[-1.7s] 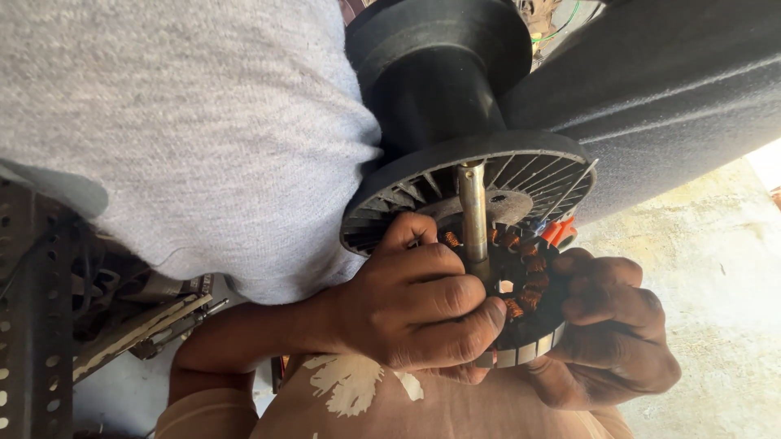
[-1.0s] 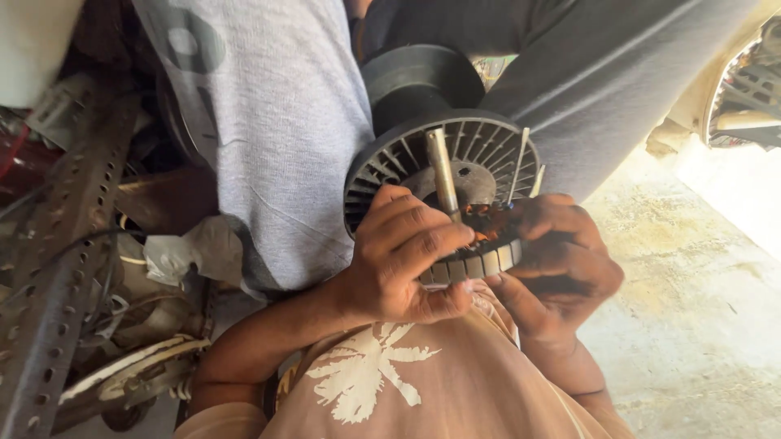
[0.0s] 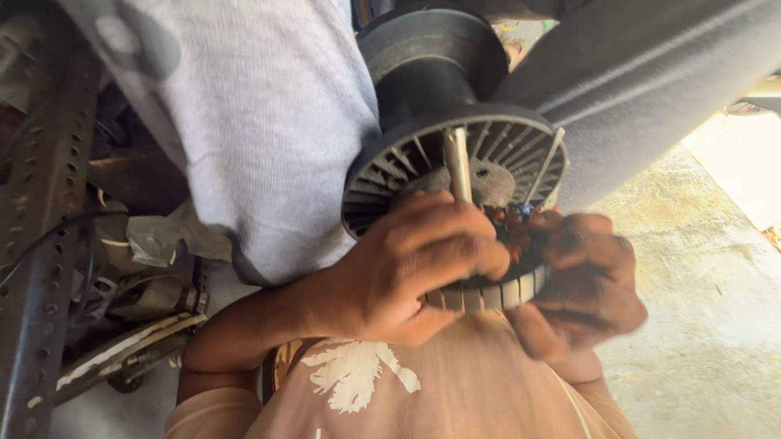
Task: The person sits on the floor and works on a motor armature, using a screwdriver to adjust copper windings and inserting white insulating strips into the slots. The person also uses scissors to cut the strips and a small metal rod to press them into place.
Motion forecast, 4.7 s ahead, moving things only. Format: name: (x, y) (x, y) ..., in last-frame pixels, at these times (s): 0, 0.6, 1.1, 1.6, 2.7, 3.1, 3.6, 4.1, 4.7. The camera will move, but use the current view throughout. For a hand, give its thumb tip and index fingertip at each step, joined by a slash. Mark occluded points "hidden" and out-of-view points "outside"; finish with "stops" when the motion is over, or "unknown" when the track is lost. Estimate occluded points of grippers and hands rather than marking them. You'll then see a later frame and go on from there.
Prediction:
motor armature with copper windings and shaft: (478, 262) (510, 341) (469, 346) (455, 312) (476, 325) (477, 319) (475, 320) (473, 311) (480, 314)
blue-handled screwdriver: (527, 207) (527, 207) (482, 208) (466, 282) (609, 254) (603, 252) (583, 237) (637, 434) (645, 435)
left hand: (492, 307)/(498, 266) (514, 370)/(519, 350) (484, 348)/(470, 339) (467, 317)/(448, 292) (473, 342)/(484, 345) (473, 338)/(486, 340) (475, 338)/(484, 342) (478, 333)/(490, 331) (489, 332)/(502, 331)
right hand: (505, 303)/(540, 292) (543, 333)/(568, 347) (503, 282)/(492, 266) (492, 315)/(503, 326) (614, 293)/(594, 270) (605, 285)/(592, 265) (585, 274)/(573, 256) outside/(592, 417) outside/(584, 416)

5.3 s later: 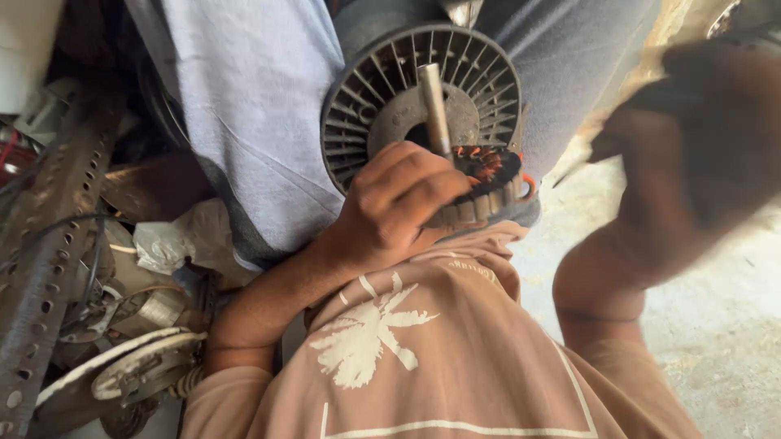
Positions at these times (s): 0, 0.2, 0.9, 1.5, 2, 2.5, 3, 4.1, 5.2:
motor armature with copper windings and shaft: (459, 187) (453, 188) (459, 219) (461, 299) (532, 271) (535, 246) (518, 233) (483, 179) (440, 152)
blue-handled screwdriver: (635, 122) (507, 138) (518, 134) stops
small folded white insulating piece: hidden (464, 208) (466, 239) (478, 263) (515, 230) (508, 223) (502, 219) (494, 173) (465, 178)
left hand: (477, 220)/(462, 186) (477, 221)/(452, 172) (449, 211)/(445, 169) (450, 262)/(426, 261) (473, 228)/(492, 190) (482, 228)/(482, 183) (476, 217)/(486, 186) (467, 223)/(465, 176) (472, 206)/(452, 159)
right hand: (587, 143)/(613, 121) (514, 173)/(518, 138) (488, 224)/(496, 224) (506, 282)/(511, 288) (523, 223)/(536, 237) (512, 220)/(525, 232) (508, 217)/(517, 223) (492, 214)/(518, 202) (496, 211)/(511, 211)

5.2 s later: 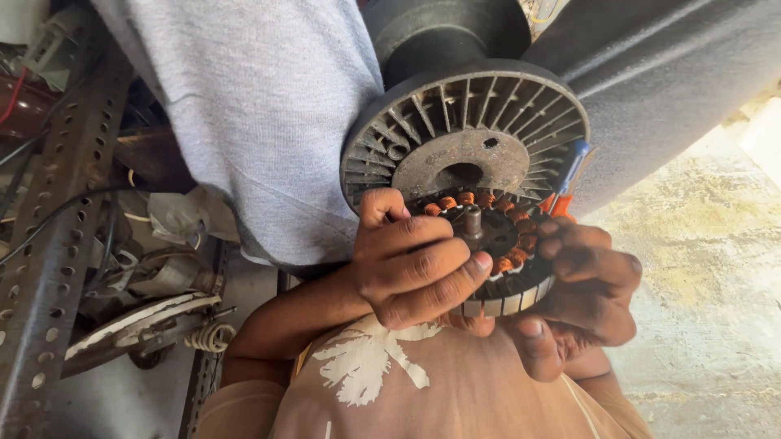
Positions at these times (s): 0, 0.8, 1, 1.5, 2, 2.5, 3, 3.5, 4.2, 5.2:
motor armature with copper windings and shaft: (476, 250) (493, 327) (491, 337) (482, 312) (440, 321) (436, 323) (474, 300) stops
orange-handled scissors: (560, 205) hidden hidden hidden hidden hidden (528, 222) (563, 183) (570, 222) (465, 270)
long white insulating strip: (381, 394) (381, 394) (381, 394) (381, 394) (381, 394) (381, 394) (381, 276) (403, 369) (396, 399) (381, 381)
left hand: (499, 323)/(487, 263) (488, 342)/(496, 326) (492, 331)/(482, 332) (470, 330)/(466, 332) (425, 312)/(416, 302) (420, 319)/(393, 296) (373, 268)/(363, 258) (410, 351)/(395, 334) (423, 378)/(420, 356) (402, 366)/(418, 344)
right hand: (524, 323)/(540, 311) (522, 342)/(534, 340) (542, 366)/(594, 359) (537, 316)/(548, 311) (500, 329)/(505, 328) (490, 330)/(497, 334) (528, 284)/(554, 274) (535, 254)/(577, 246) (575, 288)/(580, 244) (466, 346)/(451, 313)

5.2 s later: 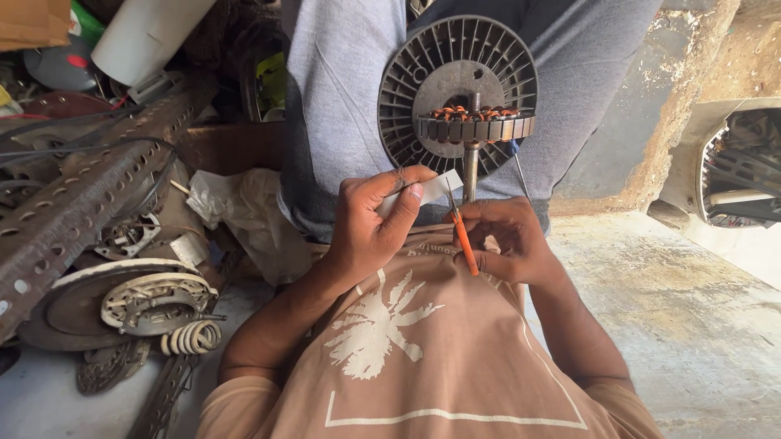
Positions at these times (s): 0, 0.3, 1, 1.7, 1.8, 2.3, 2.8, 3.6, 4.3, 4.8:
orange-handled scissors: (461, 230) (460, 232) (458, 233) (452, 232) (452, 233) (452, 231) (521, 241) (530, 143) (536, 150) (536, 150)
long white insulating strip: (400, 199) (395, 198) (392, 204) (383, 207) (381, 207) (376, 206) (384, 235) stops
small white insulating paper cutting: hidden hidden hidden hidden hidden (438, 186) (421, 136) (422, 139) (467, 219) (484, 226)
left hand: (418, 185)/(431, 175) (431, 190)/(429, 180) (428, 189)/(430, 188) (428, 191)/(428, 197) (427, 191)/(428, 197) (424, 189)/(424, 198) (422, 184)/(415, 165) (424, 152)/(411, 139) (454, 230)/(456, 220) (482, 222)/(474, 220)
right hand: (469, 258)/(453, 219) (466, 261)/(451, 220) (460, 263)/(449, 223) (458, 261)/(444, 225) (456, 262)/(443, 223) (452, 259)/(447, 228) (531, 259)/(511, 222) (521, 168)/(532, 164) (469, 221)/(472, 206) (496, 223)/(491, 217)

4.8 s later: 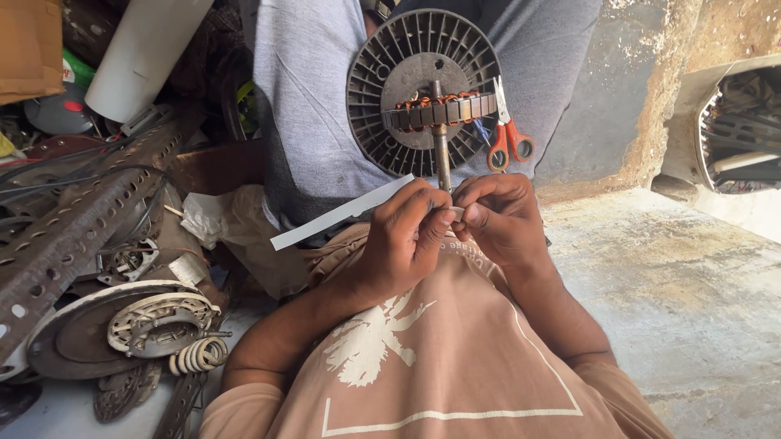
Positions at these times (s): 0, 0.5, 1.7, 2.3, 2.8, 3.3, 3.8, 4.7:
small white insulating paper cutting: (455, 213) (466, 223) (463, 218) (442, 208) (438, 217) (438, 219) (444, 214) (452, 222)
left hand: (451, 209)/(445, 209) (458, 219)/(458, 214) (458, 212)/(455, 214) (438, 207)/(435, 213) (434, 213)/(432, 215) (435, 215)/(432, 215) (436, 212)/(437, 213) (446, 218)/(439, 217)
right hand: (470, 210)/(465, 205) (473, 221)/(469, 218) (463, 218)/(456, 217) (445, 210)/(440, 213) (446, 221)/(434, 222) (446, 223)/(435, 221) (449, 219)/(444, 223) (458, 226)/(464, 216)

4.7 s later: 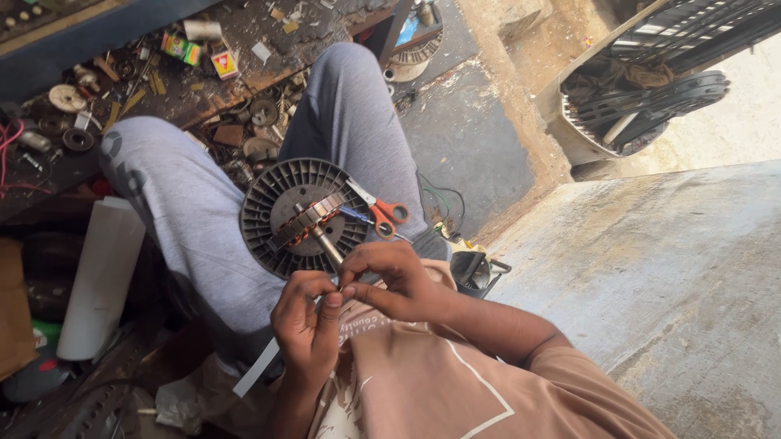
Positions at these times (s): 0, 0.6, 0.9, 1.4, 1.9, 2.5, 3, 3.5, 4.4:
small white insulating paper cutting: (340, 290) (357, 279) (356, 283) (360, 285) (362, 289) (362, 287) (355, 284) (361, 290) (354, 272)
left hand: (338, 289)/(335, 290) (350, 282)/(347, 281) (348, 282)/(345, 281) (349, 287)/(348, 283) (351, 287)/(349, 287) (354, 286)/(351, 287) (348, 282)/(346, 283) (352, 290)/(348, 289) (348, 277)/(342, 273)
right hand: (347, 290)/(348, 280) (365, 274)/(365, 270) (363, 278)/(363, 275) (367, 285)/(366, 279) (369, 288)/(367, 282) (366, 287)/(367, 280) (362, 283)/(361, 275) (367, 285)/(366, 279) (361, 272)/(360, 261)

